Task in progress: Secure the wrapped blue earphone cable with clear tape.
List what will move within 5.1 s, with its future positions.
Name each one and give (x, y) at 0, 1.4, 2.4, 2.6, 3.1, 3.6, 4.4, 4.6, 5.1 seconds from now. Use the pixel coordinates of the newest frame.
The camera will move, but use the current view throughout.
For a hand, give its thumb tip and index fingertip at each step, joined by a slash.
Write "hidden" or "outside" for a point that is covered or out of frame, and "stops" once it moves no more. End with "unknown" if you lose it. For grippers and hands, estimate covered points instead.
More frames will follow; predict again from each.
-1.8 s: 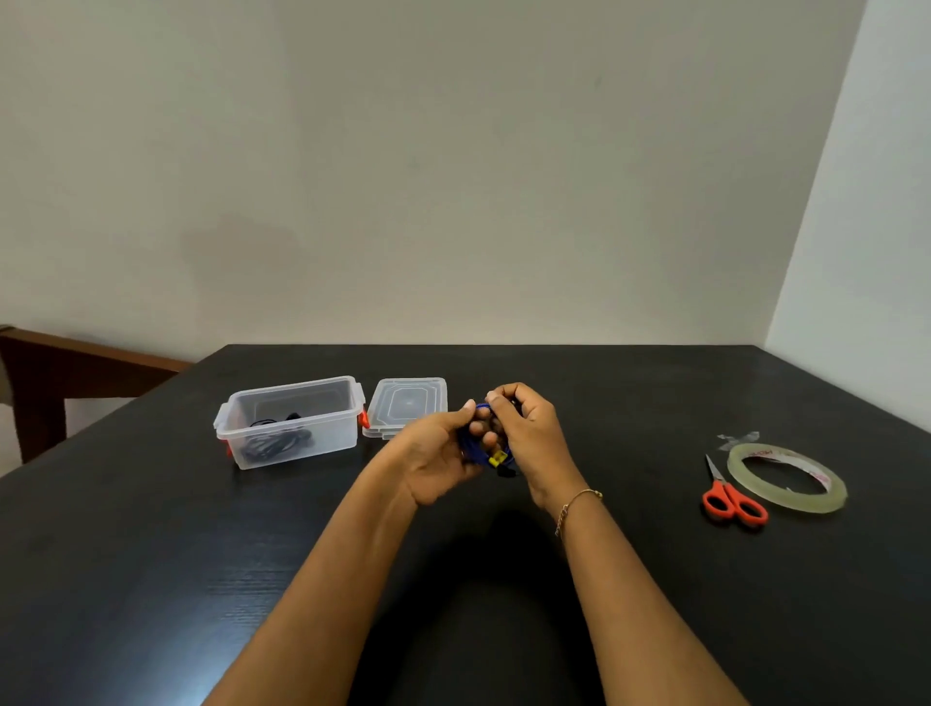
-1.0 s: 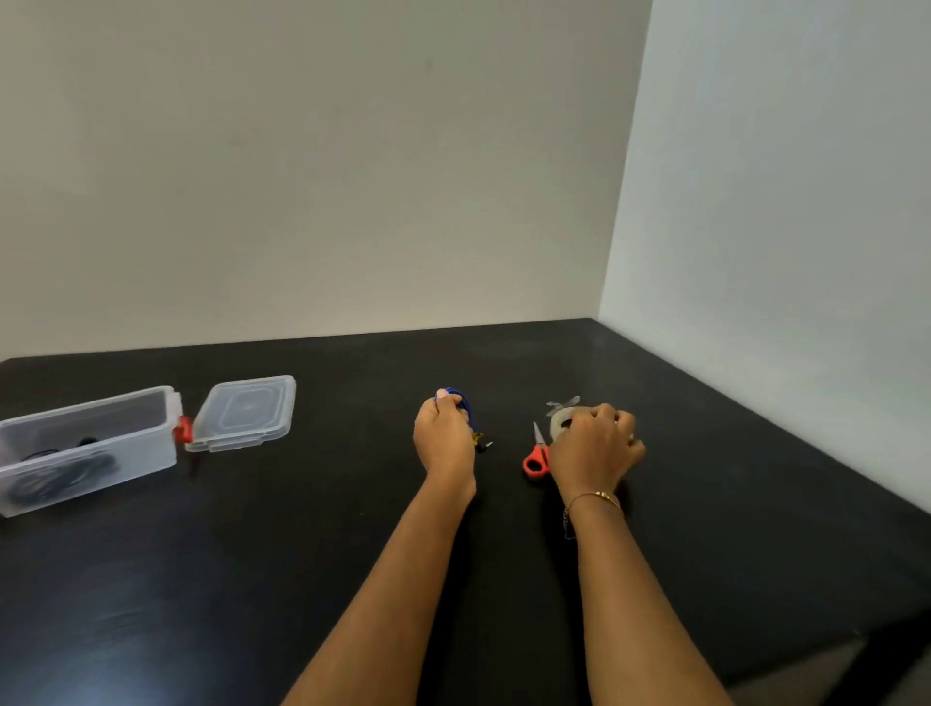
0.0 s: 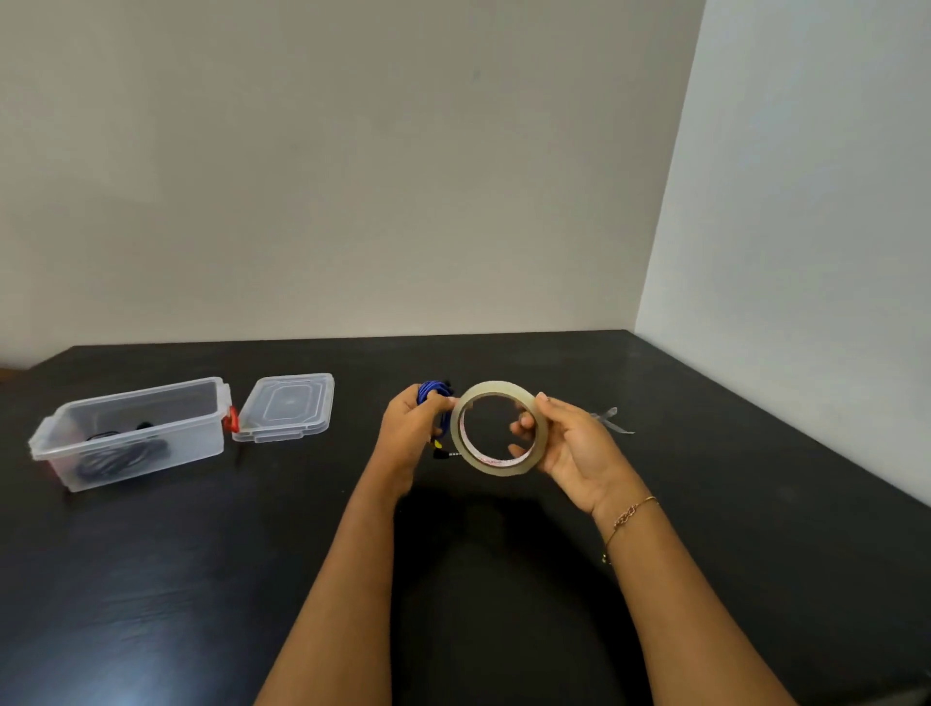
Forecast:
blue earphone cable: (435, 400) (413, 392) (443, 392) (442, 391) (445, 393) (443, 393) (439, 395) (440, 394) (463, 374)
roll of clear tape: (499, 428) (479, 404) (491, 445) (487, 446) (487, 450) (484, 450) stops
left hand: (454, 397)/(457, 395) (438, 385)/(433, 385) (467, 399)/(467, 394) (466, 402)/(466, 396) (469, 402)/(469, 396) (468, 401)/(466, 397) (466, 402)/(464, 397) (465, 402)/(463, 395) (484, 387)/(478, 391)
right hand: (535, 396)/(511, 403) (511, 400)/(511, 362) (508, 406)/(509, 399) (501, 420)/(498, 404) (499, 424)/(501, 411) (496, 423)/(495, 404) (491, 422)/(502, 414) (493, 420)/(509, 432) (485, 416)/(492, 411)

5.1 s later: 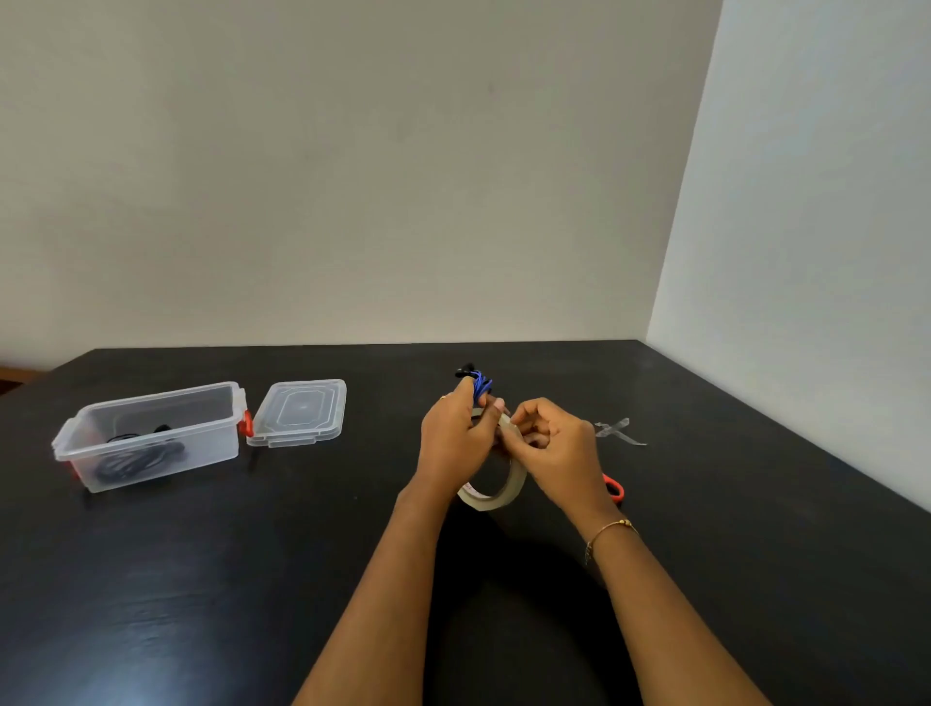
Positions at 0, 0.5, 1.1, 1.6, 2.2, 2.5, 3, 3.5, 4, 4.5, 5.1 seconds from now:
blue earphone cable: (476, 383) (477, 384) (461, 387) (445, 398) (409, 413) (484, 393) (528, 418) (516, 409) (472, 383) (458, 372) (486, 376)
roll of clear tape: (493, 463) (482, 463) (465, 467) (461, 475) (457, 497) (468, 489) stops
red-handled scissors: (612, 488) (612, 488) (612, 488) (612, 488) (612, 488) (605, 484) (595, 480) (587, 477) (564, 472) (535, 456) (535, 467)
left hand: (496, 396)/(491, 400) (500, 400)/(495, 408) (472, 404)/(480, 410) (451, 411)/(454, 417) (438, 436)/(428, 422) (507, 416)/(489, 407) (538, 451)/(528, 427) (520, 431)/(511, 423) (490, 402)/(474, 397) (480, 386)/(465, 374) (507, 394)/(494, 383)
right hand: (498, 426)/(504, 421) (509, 424)/(502, 417) (498, 425)/(494, 433) (521, 414)/(510, 418) (519, 421)/(513, 429) (526, 438)/(524, 444) (544, 456)/(538, 460) (591, 469)/(591, 466) (573, 471)/(580, 458) (539, 474)/(536, 452) (508, 486)/(524, 456)

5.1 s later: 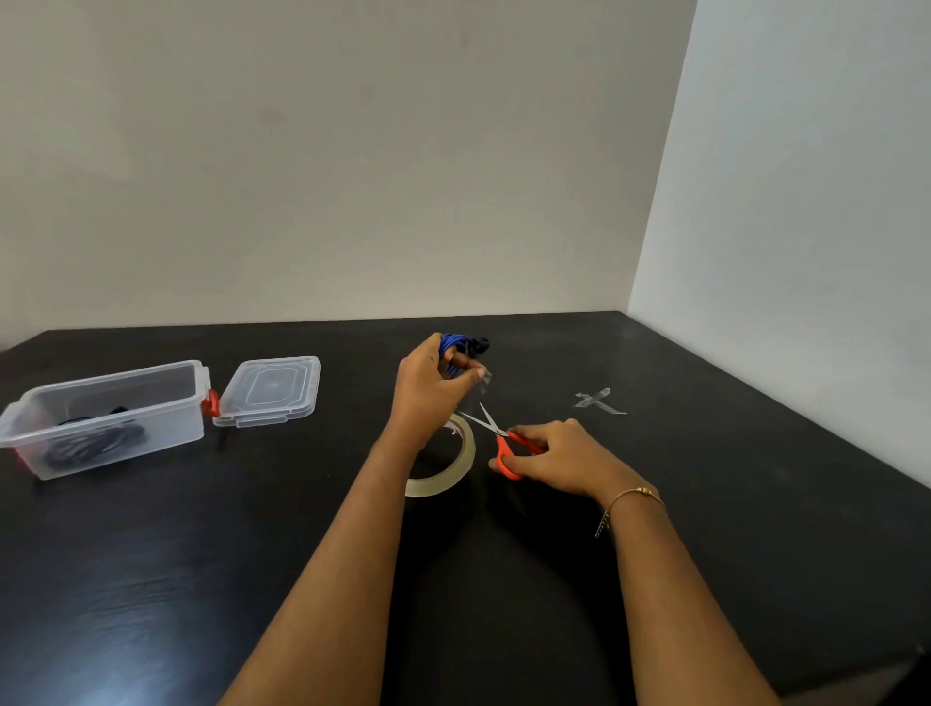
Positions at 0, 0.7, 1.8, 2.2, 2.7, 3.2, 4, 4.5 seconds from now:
blue earphone cable: (460, 349) (469, 354) (470, 353) (465, 349) (475, 354) (401, 359) (366, 421) (372, 414)
roll of clear tape: (435, 456) (435, 456) (449, 469) (491, 454) (578, 423) (590, 427) stops
red-handled scissors: (506, 440) (505, 451) (580, 449) stops
cut strip of clear tape: hidden (485, 400) (492, 385) (489, 382) (500, 385) (430, 377) (377, 390) (392, 385)
left hand: (482, 367)/(469, 356) (488, 372)/(477, 359) (490, 369)/(478, 362) (486, 367)/(473, 360) (498, 369)/(483, 363) (428, 376)/(418, 356) (361, 394)/(359, 413) (371, 379)/(381, 392)
right hand: (484, 461)/(502, 430) (498, 466)/(497, 469) (467, 439)/(491, 426) (511, 425)/(537, 400) (601, 390)/(606, 399) (433, 383)/(423, 374) (383, 380)/(374, 387) (403, 370)/(396, 376)

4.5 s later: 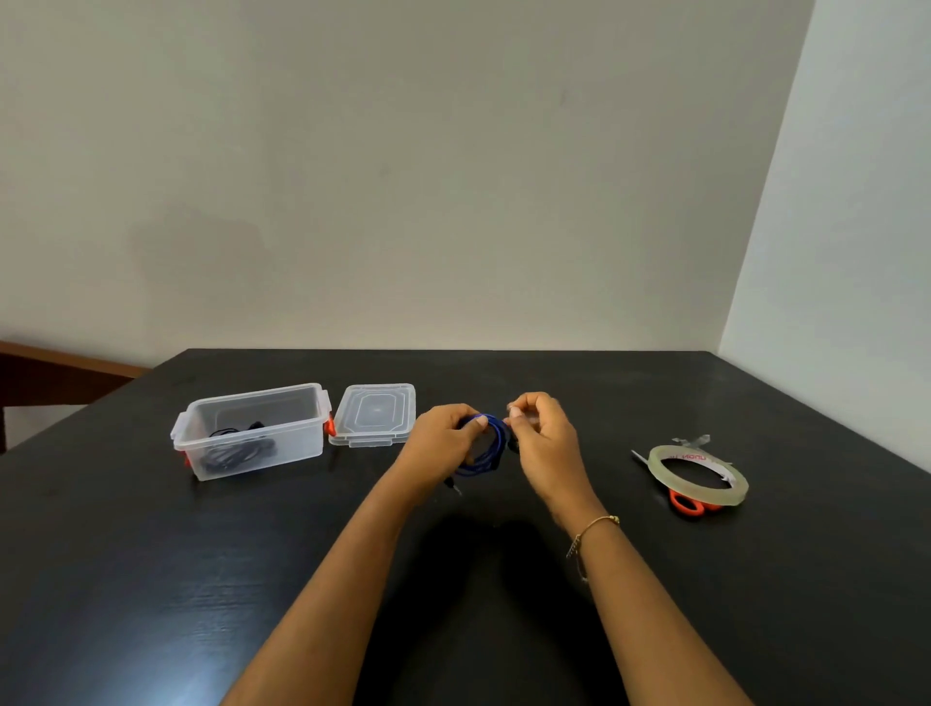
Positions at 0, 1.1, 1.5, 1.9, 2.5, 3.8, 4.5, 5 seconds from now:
blue earphone cable: (482, 444) (500, 476) (497, 484) (494, 483) (501, 465) (507, 456) (507, 458) (485, 454)
cut strip of clear tape: (502, 418) (500, 451) (499, 463) (496, 466) hidden hidden hidden hidden
left hand: (482, 410)/(490, 423) (498, 428)/(490, 453) (496, 438)/(497, 469) (495, 434)/(494, 466) (501, 434)/(496, 451) (498, 422)/(496, 441) (514, 419)/(495, 449) (475, 398)/(478, 434)
right hand: (514, 404)/(507, 410) (496, 450)/(501, 417) (496, 457)/(516, 445) (498, 464)/(499, 453) (510, 444)/(505, 437) (508, 433)/(489, 438) (523, 410)/(480, 444) (477, 438)/(468, 431)

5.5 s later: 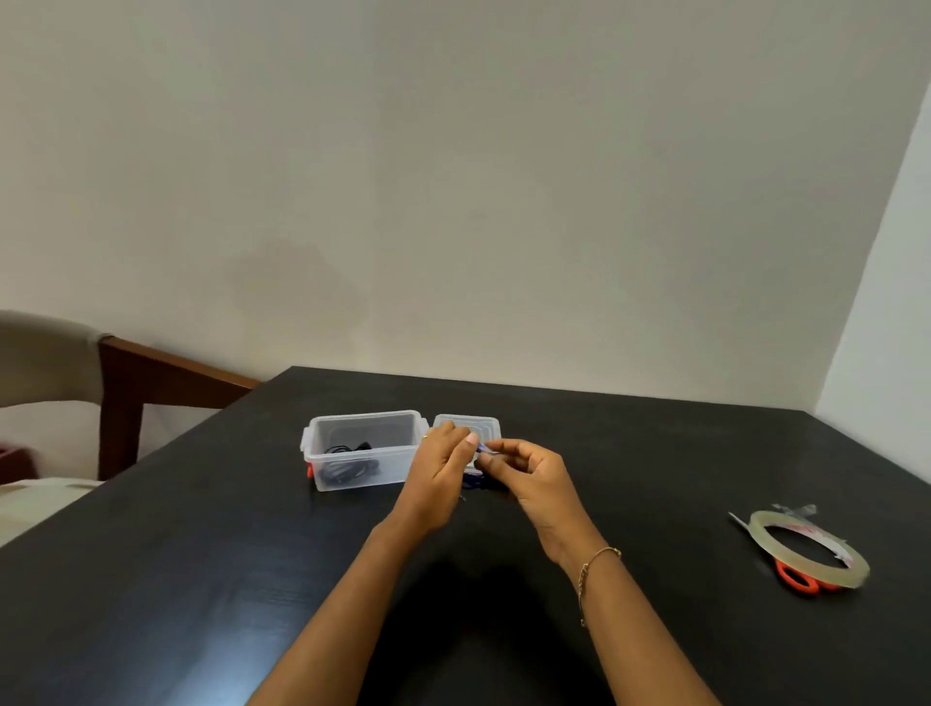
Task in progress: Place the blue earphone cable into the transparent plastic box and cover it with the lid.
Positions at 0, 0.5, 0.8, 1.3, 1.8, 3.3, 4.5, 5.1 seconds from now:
blue earphone cable: (480, 467) (371, 408) (371, 425) (374, 441) (378, 458) (378, 458) hidden hidden
transparent plastic box with red clips: (364, 450) (364, 450) (364, 450) (364, 450) (364, 450) (364, 450) (375, 471) (384, 475)
transparent plastic lid: (470, 431) (470, 431) (470, 431) (470, 431) (466, 435) (375, 428) (381, 446) (391, 448)
left hand: (470, 430)/(480, 458) (356, 396)/(357, 392) (358, 412)/(363, 414) (373, 440)/(380, 449) (479, 450)/(459, 428) (309, 409)/(315, 418) (320, 447)/(315, 454) (325, 432)/(323, 434)
right hand: (481, 453)/(480, 439) (395, 397)/(408, 400) (394, 411)/(400, 417) (393, 433)/(399, 429) (483, 449)/(500, 448) (434, 401)/(430, 403) (423, 420)/(429, 443) (435, 424)/(452, 435)

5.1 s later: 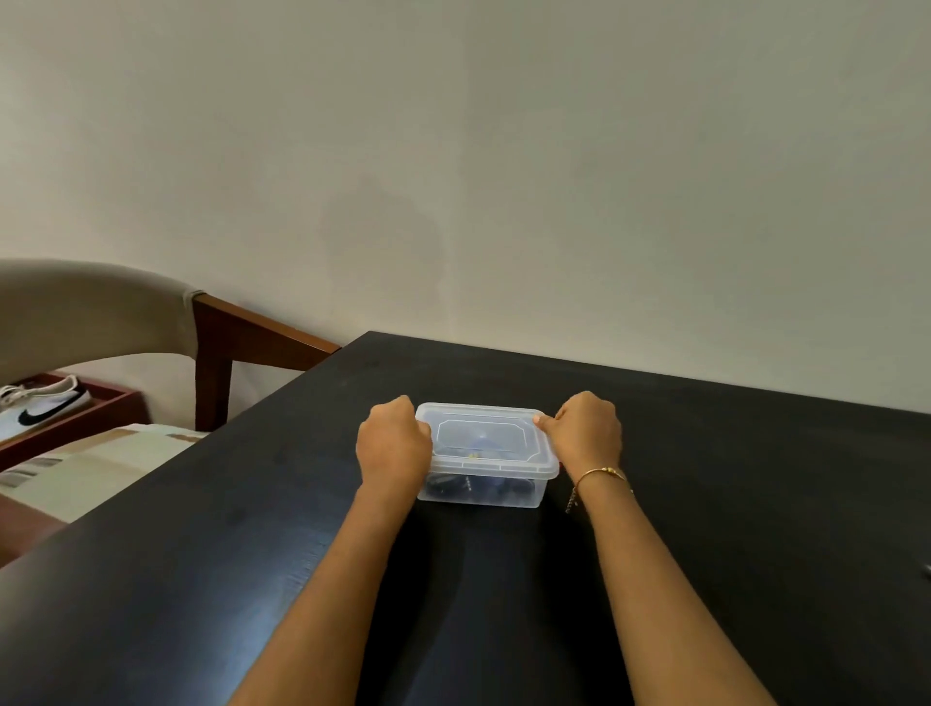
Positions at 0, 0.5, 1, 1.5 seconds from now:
transparent plastic box with red clips: (483, 476) (484, 473) (559, 493) (712, 465)
transparent plastic lid: (484, 438) (483, 435) (543, 444) (679, 427)
left hand: (413, 413)/(409, 415) (423, 414)/(413, 407) (541, 487)/(548, 454) (674, 467)/(674, 437)
right hand: (534, 413)/(553, 426) (538, 400)/(546, 418) (560, 475)/(555, 461) (695, 461)/(689, 447)

